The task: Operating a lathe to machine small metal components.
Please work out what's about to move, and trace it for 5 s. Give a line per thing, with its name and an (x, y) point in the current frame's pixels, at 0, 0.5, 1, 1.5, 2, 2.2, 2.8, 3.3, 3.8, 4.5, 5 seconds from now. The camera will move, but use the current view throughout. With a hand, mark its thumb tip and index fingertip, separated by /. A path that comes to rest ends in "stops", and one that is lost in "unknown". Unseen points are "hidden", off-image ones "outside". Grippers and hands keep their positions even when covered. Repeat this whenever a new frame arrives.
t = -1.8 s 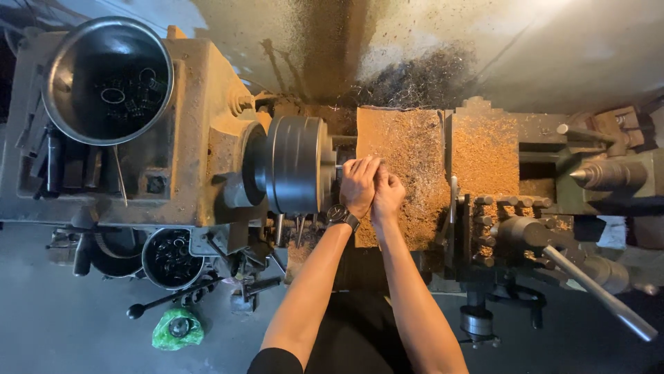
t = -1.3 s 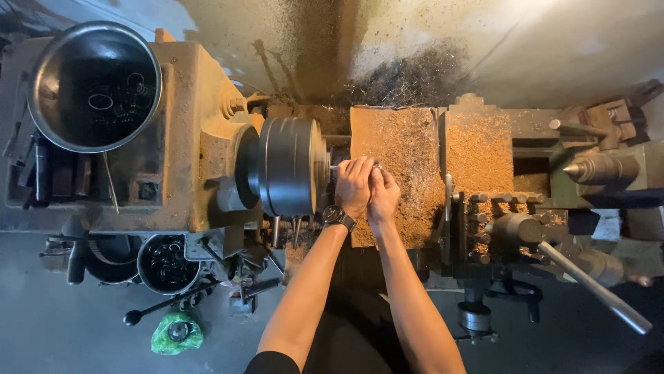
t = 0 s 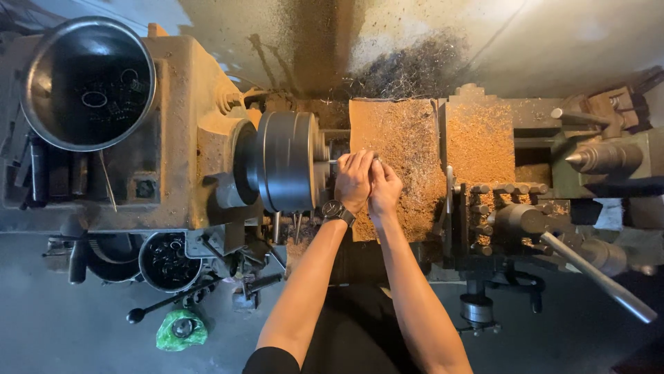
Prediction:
small metal bearing cage ring: (376, 157) (377, 155) (376, 155) (376, 155) (376, 154) (375, 155) (376, 154) (377, 157) (376, 157) (397, 193) (397, 200)
left hand: (372, 163)/(373, 151) (372, 163)/(374, 150) (372, 163)/(373, 148) (370, 162)/(371, 149) (370, 163)/(373, 151) (369, 164)/(371, 150) (369, 163)/(371, 150) (371, 164)/(372, 151) (372, 164)/(372, 151) (377, 200)/(387, 198) (379, 204)/(389, 201)
right hand: (378, 161)/(371, 158) (378, 160)/(372, 159) (377, 160)/(370, 163) (377, 160)/(371, 163) (378, 160)/(371, 158) (377, 159)/(371, 160) (377, 159)/(369, 165) (378, 161)/(373, 158) (379, 161)/(372, 156) (393, 200)/(404, 182) (391, 208)/(397, 192)

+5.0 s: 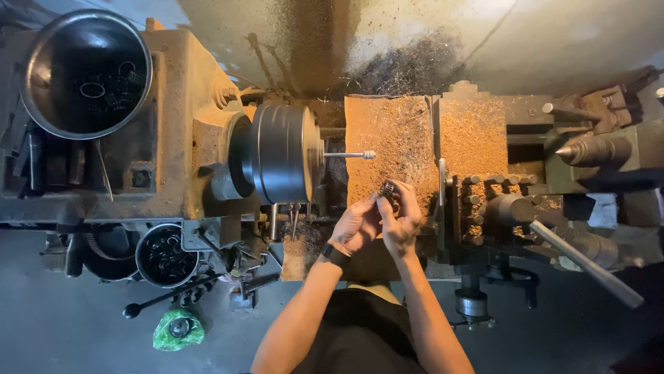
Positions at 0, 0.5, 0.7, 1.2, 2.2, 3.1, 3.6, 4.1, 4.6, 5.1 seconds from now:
small metal bearing cage ring: (388, 190) (381, 177) (385, 162) (369, 151) stops
left hand: (371, 195)/(382, 193) (372, 188)/(374, 180) (374, 173)/(370, 158) (365, 156)/(364, 143) stops
right hand: (383, 199)/(389, 182) (385, 186)/(383, 178) (389, 164)/(385, 160) (370, 156)/(367, 150) (371, 155)/(365, 156) (370, 151)/(363, 158) (370, 152)/(362, 155) stops

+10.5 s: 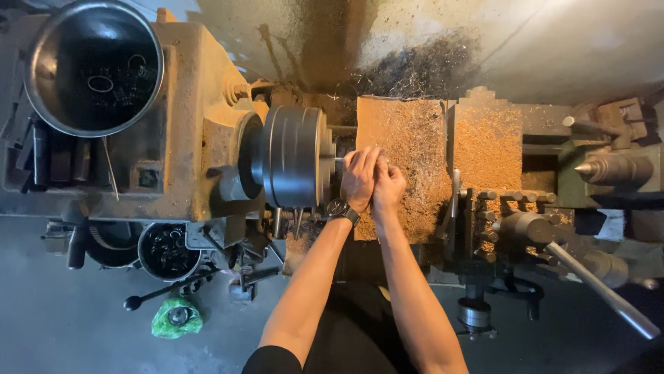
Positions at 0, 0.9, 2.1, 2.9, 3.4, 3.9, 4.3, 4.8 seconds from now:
small metal bearing cage ring: (383, 153) (416, 220) (410, 190) (384, 155) stops
left hand: (379, 160)/(380, 144) (383, 243)/(385, 235) (378, 221)/(380, 210) (381, 160)/(381, 147) (382, 159)/(382, 144) (380, 159)/(381, 147) stops
right hand: (383, 158)/(377, 163) (407, 223)/(426, 207) (415, 193)/(414, 188) (386, 159)/(380, 155) (388, 158)/(380, 163) stops

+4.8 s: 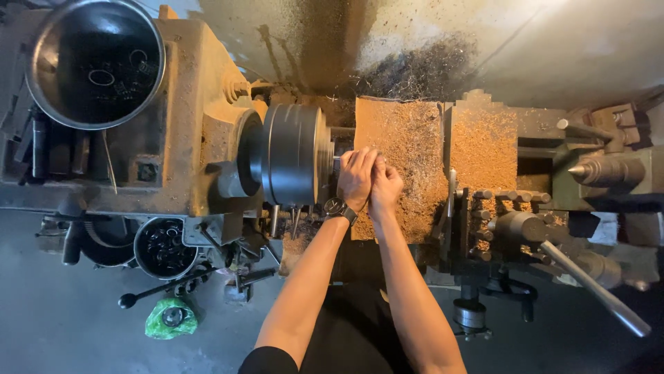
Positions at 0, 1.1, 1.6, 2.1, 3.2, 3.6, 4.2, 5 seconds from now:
small metal bearing cage ring: (380, 154) (381, 154) (380, 153) (381, 154) (328, 217) (299, 253) (29, 88) hidden
small thin scraping blade: hidden hidden hidden hidden hidden hidden (273, 267) (199, 309)
left hand: (374, 161)/(375, 149) (376, 160)/(376, 148) (374, 160)/(376, 148) (375, 162)/(376, 149) (386, 241)/(382, 223) (298, 269)/(296, 259) (47, 91)/outside (166, 256)/(166, 249)
right hand: (381, 158)/(372, 163) (384, 159)/(375, 160) (382, 157)/(373, 164) (382, 158)/(374, 164) (408, 202)/(408, 194) unknown

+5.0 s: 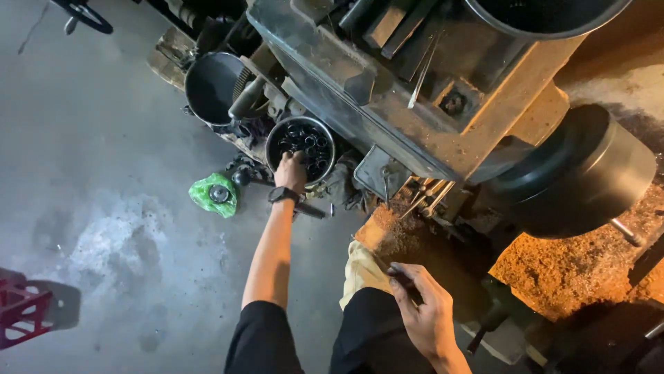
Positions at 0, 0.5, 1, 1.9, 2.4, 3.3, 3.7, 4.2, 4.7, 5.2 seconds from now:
small metal bearing cage ring: hidden (306, 170) (560, 313) (633, 322) (624, 240) (631, 232) (634, 233) (633, 229) (632, 227) (623, 229)
left hand: (299, 161)/(301, 155) (306, 170)/(303, 172) (547, 320)/(546, 299) (641, 338)/(658, 312) (624, 255)/(655, 225) (635, 236)/(646, 223) (640, 238)/(653, 225) (637, 235)/(649, 223) (638, 236)/(653, 226) (627, 234)/(639, 222)
right hand: (395, 280)/(397, 265) (423, 265)/(424, 252) unknown

